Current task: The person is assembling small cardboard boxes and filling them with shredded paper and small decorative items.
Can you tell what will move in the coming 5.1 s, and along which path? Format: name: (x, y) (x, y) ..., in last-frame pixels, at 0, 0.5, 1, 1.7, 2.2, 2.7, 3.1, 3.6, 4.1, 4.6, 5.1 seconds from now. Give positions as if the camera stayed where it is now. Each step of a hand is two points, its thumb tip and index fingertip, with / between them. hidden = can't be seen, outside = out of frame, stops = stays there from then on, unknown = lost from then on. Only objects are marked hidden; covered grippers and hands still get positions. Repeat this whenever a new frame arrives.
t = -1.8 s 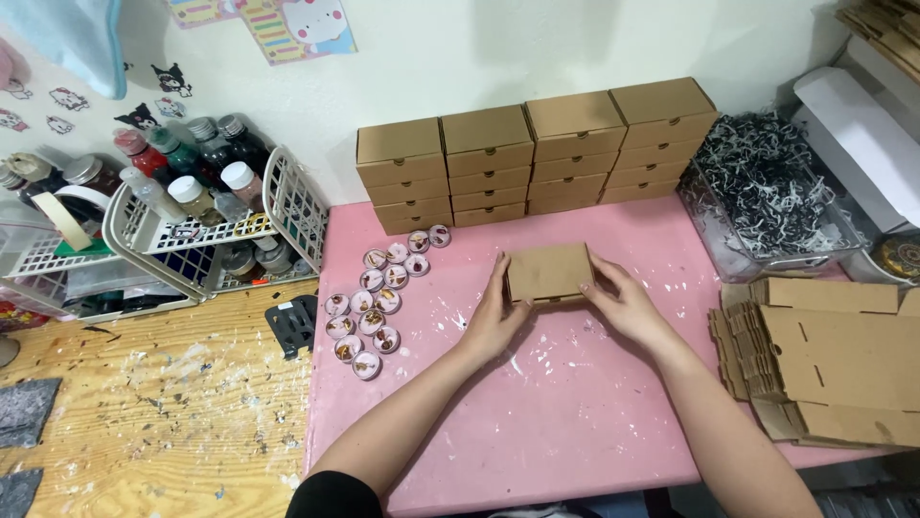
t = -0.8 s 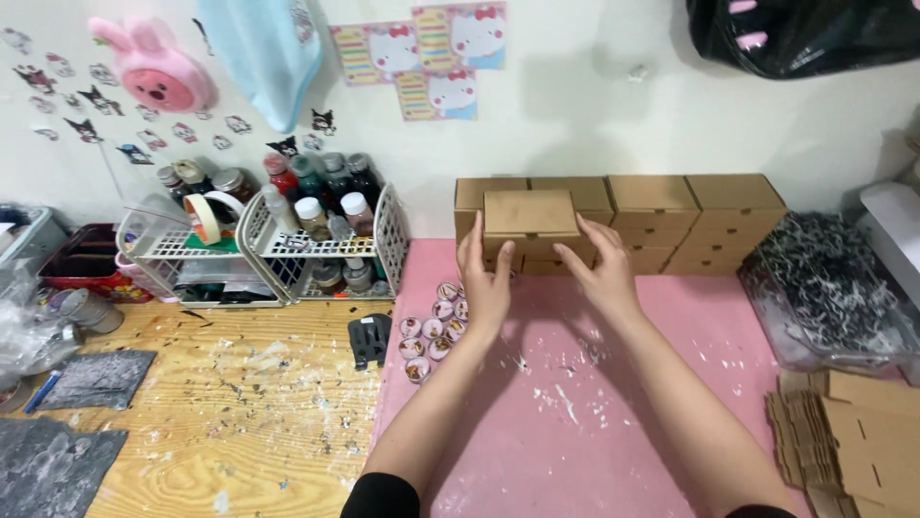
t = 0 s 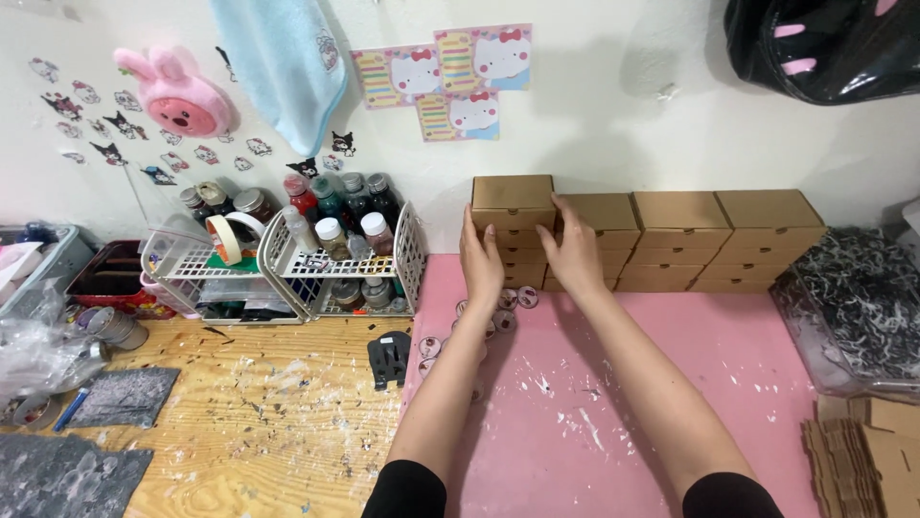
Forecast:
brown cardboard box: (894, 468) (894, 468) (894, 468) outside (888, 362) (656, 381) (656, 388) (652, 394) (653, 394) (653, 386) (658, 386)
left hand: (489, 225)/(466, 204) (490, 228)/(464, 204) (617, 286)/(594, 248) (871, 517)/(869, 475) (762, 402)/(780, 410) (608, 447)/(618, 364) (623, 436)/(618, 392) (622, 443)/(632, 388) (633, 482)/(640, 384) (631, 431)/(622, 416) (633, 427)/(623, 425)
right hand: (538, 226)/(556, 194) (539, 229)/(555, 192) (698, 315)/(710, 300) (870, 451)/(877, 442) (790, 455)/(772, 433) (633, 477)/(618, 461) (729, 454)/(721, 375) (659, 439)/(670, 367) (703, 387)/(677, 366) (677, 414)/(679, 423) (674, 410)/(676, 435)

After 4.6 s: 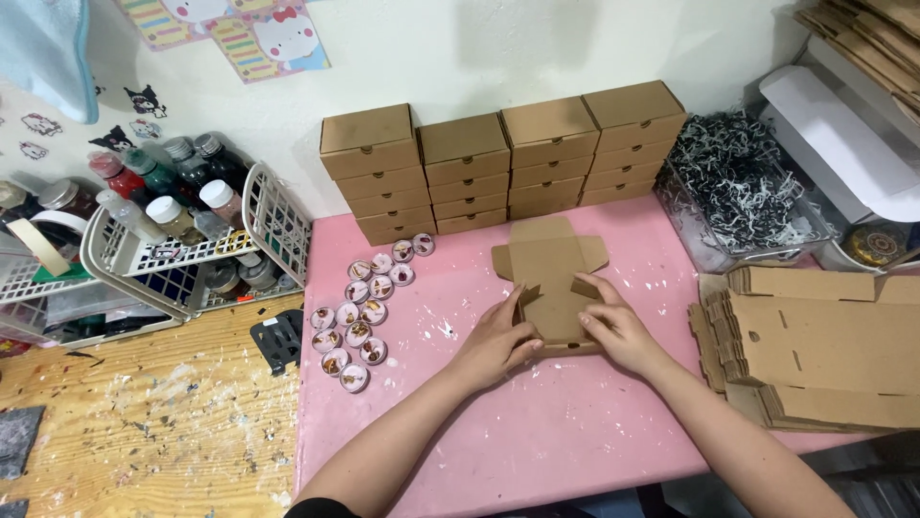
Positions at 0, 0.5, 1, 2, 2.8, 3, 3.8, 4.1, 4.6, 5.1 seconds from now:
clump of black and white shredded paper: hidden hidden hidden (749, 202) (579, 228) (580, 253) (569, 298) (561, 310) (558, 319) (565, 318)
left hand: (540, 346)/(533, 335) (540, 342)/(534, 342) (537, 333)/(540, 328) (717, 205)/(723, 185) (572, 227)/(574, 228) (573, 250)/(576, 253) (556, 288)/(551, 279) (542, 313)/(540, 288) (508, 293)/(522, 276) (532, 298)/(536, 295)
right hand: (581, 320)/(585, 327) (577, 317)/(584, 339) (743, 222)/(794, 191) (728, 215)/(755, 168) (756, 215)/(805, 175) (677, 250)/(704, 174) (591, 300)/(584, 293) (583, 316)/(577, 304) (589, 314)/(562, 310) (596, 307)/(573, 306)

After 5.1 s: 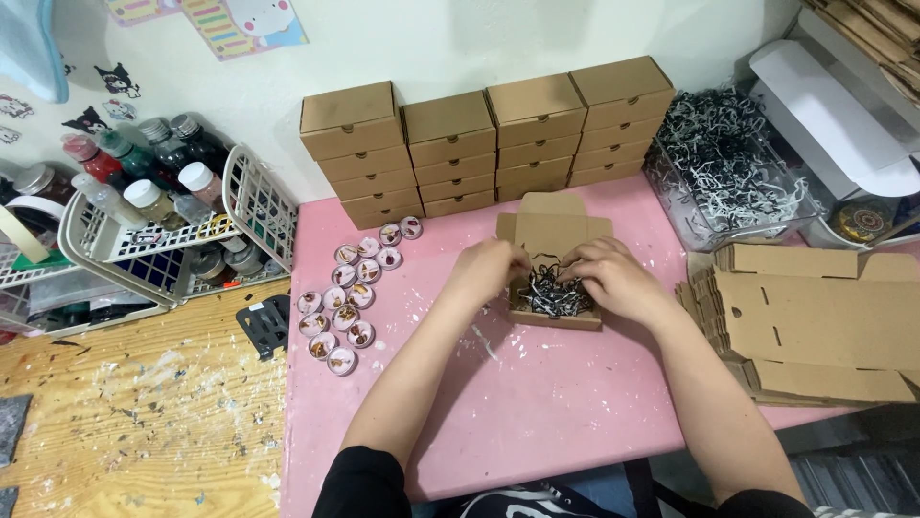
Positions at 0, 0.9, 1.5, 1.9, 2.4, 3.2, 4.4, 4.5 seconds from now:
clump of black and white shredded paper: (553, 291) (571, 288) (570, 285) (574, 290) (542, 301) stops
small clear plastic bag: hidden hidden (694, 204) (682, 171) (554, 241) (535, 219) (510, 301) (508, 297)
left hand: (520, 273)/(525, 269) (550, 304)/(552, 301) (554, 306)/(552, 294) (568, 296)/(563, 259) (547, 246)/(545, 234) (504, 227)/(493, 190) (512, 270)/(513, 261) (494, 255)/(494, 252)
right hand: (585, 279)/(562, 280) (726, 193)/(712, 191) (702, 204)/(707, 197) (701, 182)/(705, 173) (574, 245)/(568, 235) (564, 250)/(575, 204) (539, 304)/(528, 254) (534, 321)/(527, 313)

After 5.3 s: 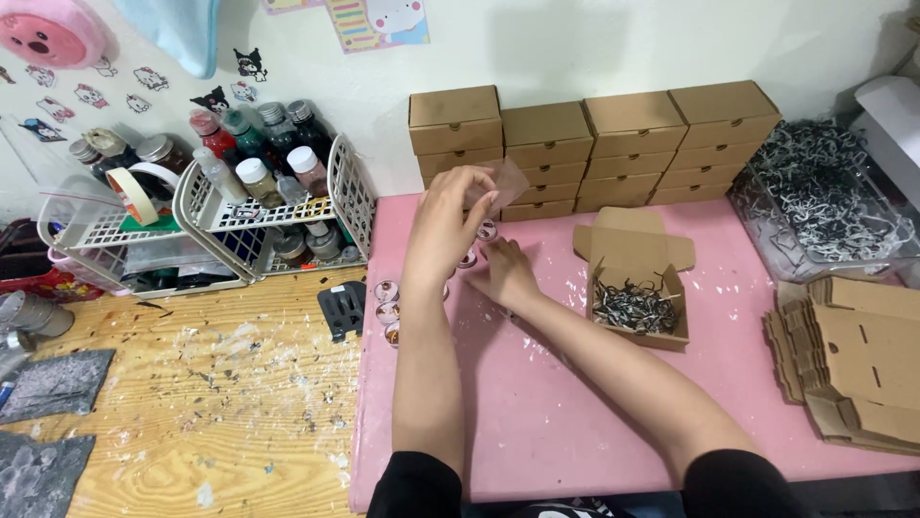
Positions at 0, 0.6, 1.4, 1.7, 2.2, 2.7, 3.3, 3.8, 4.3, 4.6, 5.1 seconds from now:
small clear plastic bag: (497, 187) (504, 188) (695, 322) (707, 323) (695, 324) (702, 266) (690, 296) (657, 312) stops
round lilac tealight with purple flower: (469, 259) (529, 268) (663, 262) (659, 276) (650, 322) (677, 274) (676, 299) (649, 318) stops
left hand: (494, 196)/(485, 187) (484, 191)/(476, 187) (626, 316)/(629, 309) (629, 319)/(631, 310) (629, 309)/(629, 301) (619, 258)/(607, 256) (591, 282)/(574, 246) (604, 355)/(571, 270) (604, 358)/(573, 273) (604, 354)/(586, 276) (604, 359)/(571, 270)
right hand: (462, 278)/(478, 248) (527, 286)/(523, 262) (663, 276)/(660, 245) (657, 288)/(646, 262) (650, 288)/(635, 284) (655, 281)/(644, 267) (659, 283)/(655, 272) (622, 316)/(619, 291) (657, 288)/(660, 277) (663, 292)/(660, 289) (660, 289)/(685, 265)

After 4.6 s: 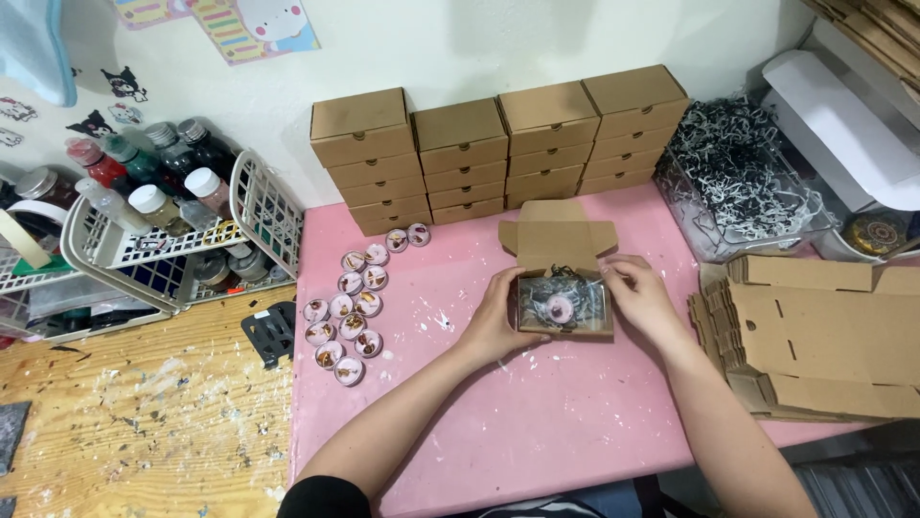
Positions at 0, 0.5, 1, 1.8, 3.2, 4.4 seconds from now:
brown cardboard box: (562, 291) (562, 289) (547, 278) (546, 280) (540, 269) (456, 104)
left hand: (547, 341)/(524, 266) (548, 346)/(510, 260) (535, 321)/(500, 249) (522, 292)/(512, 260) (504, 286)/(490, 249) (412, 177)/(386, 116)
right hand: (603, 273)/(601, 269) (597, 270)/(620, 244) (573, 297)/(579, 247) (566, 302)/(564, 262) (568, 285)/(585, 231) (468, 135)/(506, 86)

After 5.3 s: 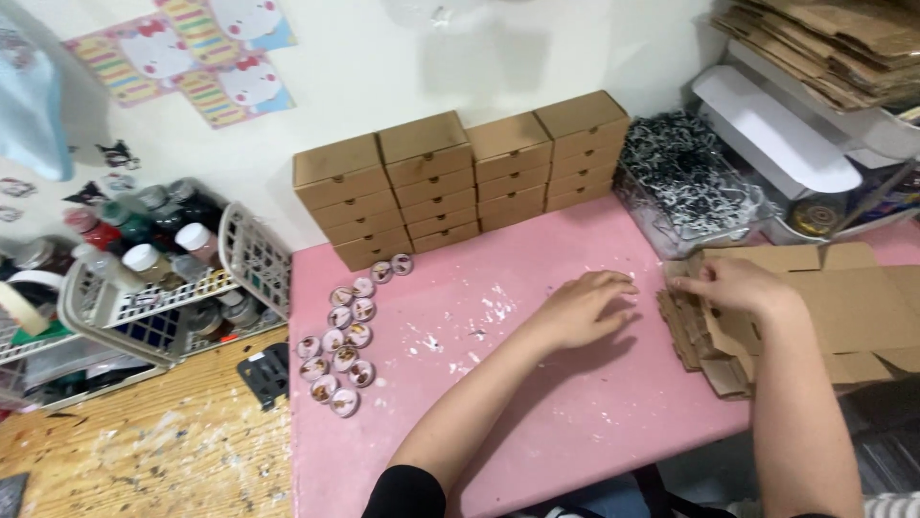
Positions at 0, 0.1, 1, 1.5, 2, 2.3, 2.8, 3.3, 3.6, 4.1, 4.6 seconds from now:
brown cardboard box: (812, 312) (810, 314) (565, 226) (504, 302) (511, 311) (517, 319) (515, 322) (518, 311) (518, 308) stops
left hand: (631, 318)/(634, 294) (651, 328)/(655, 298) (542, 277)/(526, 247) (494, 366)/(484, 307) (489, 361)/(478, 337) (509, 367)/(502, 322) (501, 435)/(507, 319) (512, 366)/(500, 314) (512, 364)/(504, 354) (513, 368)/(500, 361) (512, 362)/(512, 341)
right hand: (673, 286)/(707, 291) (678, 295)/(709, 304) (577, 323)/(564, 322) (527, 395)/(525, 388) (587, 340)/(555, 277) (537, 366)/(524, 285) (529, 352)/(531, 298) (560, 297)/(531, 301) (542, 330)/(545, 297) (536, 361)/(556, 351) (544, 328)/(542, 305)

